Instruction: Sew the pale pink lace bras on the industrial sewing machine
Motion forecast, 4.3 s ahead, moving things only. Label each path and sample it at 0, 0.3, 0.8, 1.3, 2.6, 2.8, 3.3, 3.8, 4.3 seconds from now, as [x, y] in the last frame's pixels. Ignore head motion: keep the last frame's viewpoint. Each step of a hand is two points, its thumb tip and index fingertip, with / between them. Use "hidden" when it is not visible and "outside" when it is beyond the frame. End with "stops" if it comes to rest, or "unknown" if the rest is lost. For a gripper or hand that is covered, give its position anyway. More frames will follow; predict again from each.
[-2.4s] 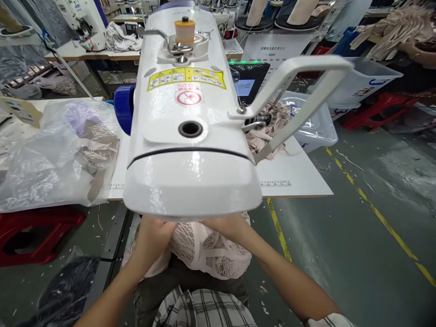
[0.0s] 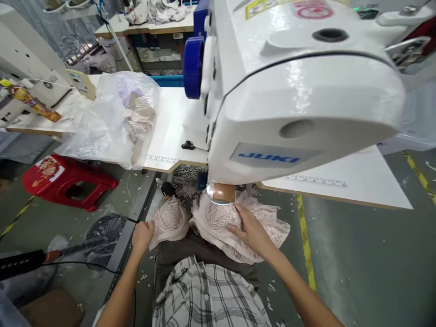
pale pink lace bra: [232, 227] [304, 209] stops
pale pink lace bra: [169, 221] [165, 227] [172, 257] [270, 273] [251, 198] [251, 197] [258, 191] [276, 207] [266, 218]
left hand: [156, 219]/[153, 221] [157, 229]/[155, 240] [164, 217]/[167, 215] [217, 227]/[202, 236] [208, 185]/[205, 192] [207, 183]/[203, 188] [204, 181]/[197, 189] [206, 180]/[189, 190] [275, 301]/[266, 263]
right hand: [227, 223]/[233, 203] [192, 247]/[189, 218] [171, 281]/[178, 274] unknown

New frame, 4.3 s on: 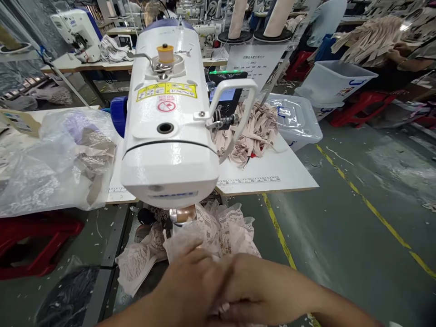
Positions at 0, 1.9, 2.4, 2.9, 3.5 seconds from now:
pale pink lace bra: [191, 245] [191, 234] [204, 228] [195, 257] [196, 235]
left hand: [238, 316]/[226, 278] [165, 197]/[158, 211] [160, 204]/[154, 214] [188, 233]/[181, 244] [172, 207]/[175, 206]
right hand: [222, 301]/[217, 314] [211, 222]/[199, 206] [230, 202]/[226, 200] [195, 231]/[196, 237] [188, 205]/[197, 211]

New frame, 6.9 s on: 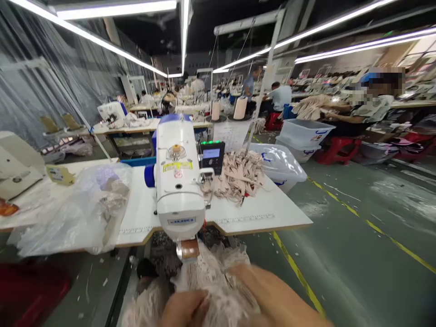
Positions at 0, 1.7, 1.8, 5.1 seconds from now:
pale pink lace bra: [211, 286] [199, 273] [200, 271] [212, 262]
right hand: [233, 326]/[220, 293] [219, 285]/[220, 301] [222, 285]/[222, 298] [223, 264]/[223, 270]

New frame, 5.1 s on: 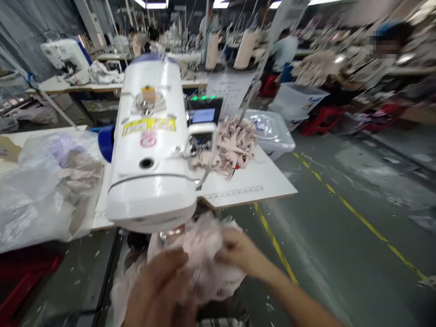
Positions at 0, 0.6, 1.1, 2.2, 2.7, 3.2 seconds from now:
pale pink lace bra: [199, 253] [187, 267] [178, 278] [189, 264] [185, 260] [191, 255]

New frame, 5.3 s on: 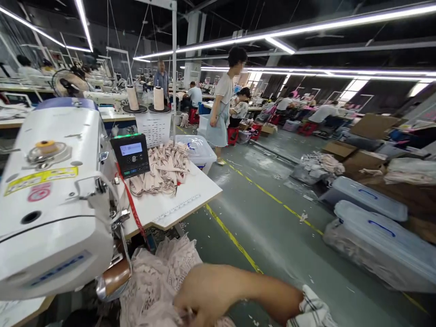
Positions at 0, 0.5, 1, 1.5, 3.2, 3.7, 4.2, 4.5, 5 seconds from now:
pale pink lace bra: [177, 318] [123, 326] [120, 311] [123, 311] [150, 316] [120, 305] [116, 305] [125, 307] [125, 304]
left hand: [165, 307]/[161, 286] [107, 289]/[105, 303] [95, 285]/[104, 284] [87, 291]/[61, 325] unknown
right hand: outside/[177, 321] [127, 280]/[150, 278] [122, 269]/[131, 268] outside [137, 312]/[140, 305] [122, 272]/[128, 269] [119, 263]/[134, 259] [120, 264]/[130, 260] [142, 250]/[138, 242]

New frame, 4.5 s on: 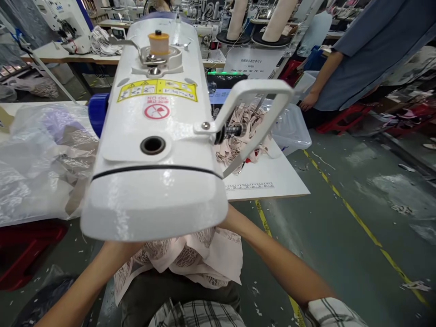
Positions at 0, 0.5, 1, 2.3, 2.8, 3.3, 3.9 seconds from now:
pale pink lace bra: [181, 252] [180, 249] [188, 242] [192, 257] [189, 249] [187, 245] [199, 256]
left hand: [139, 221]/[150, 223] [138, 212]/[138, 220] [148, 212]/[151, 216] [156, 220]/[159, 220] [167, 261]/[154, 234] [151, 254]/[154, 233] [142, 265]/[141, 254]
right hand: [183, 215]/[189, 214] [199, 209]/[193, 198] [214, 223]/[207, 216] [181, 218]/[193, 222] [198, 226]/[210, 235] [205, 232]/[211, 243] [219, 240]/[219, 221]

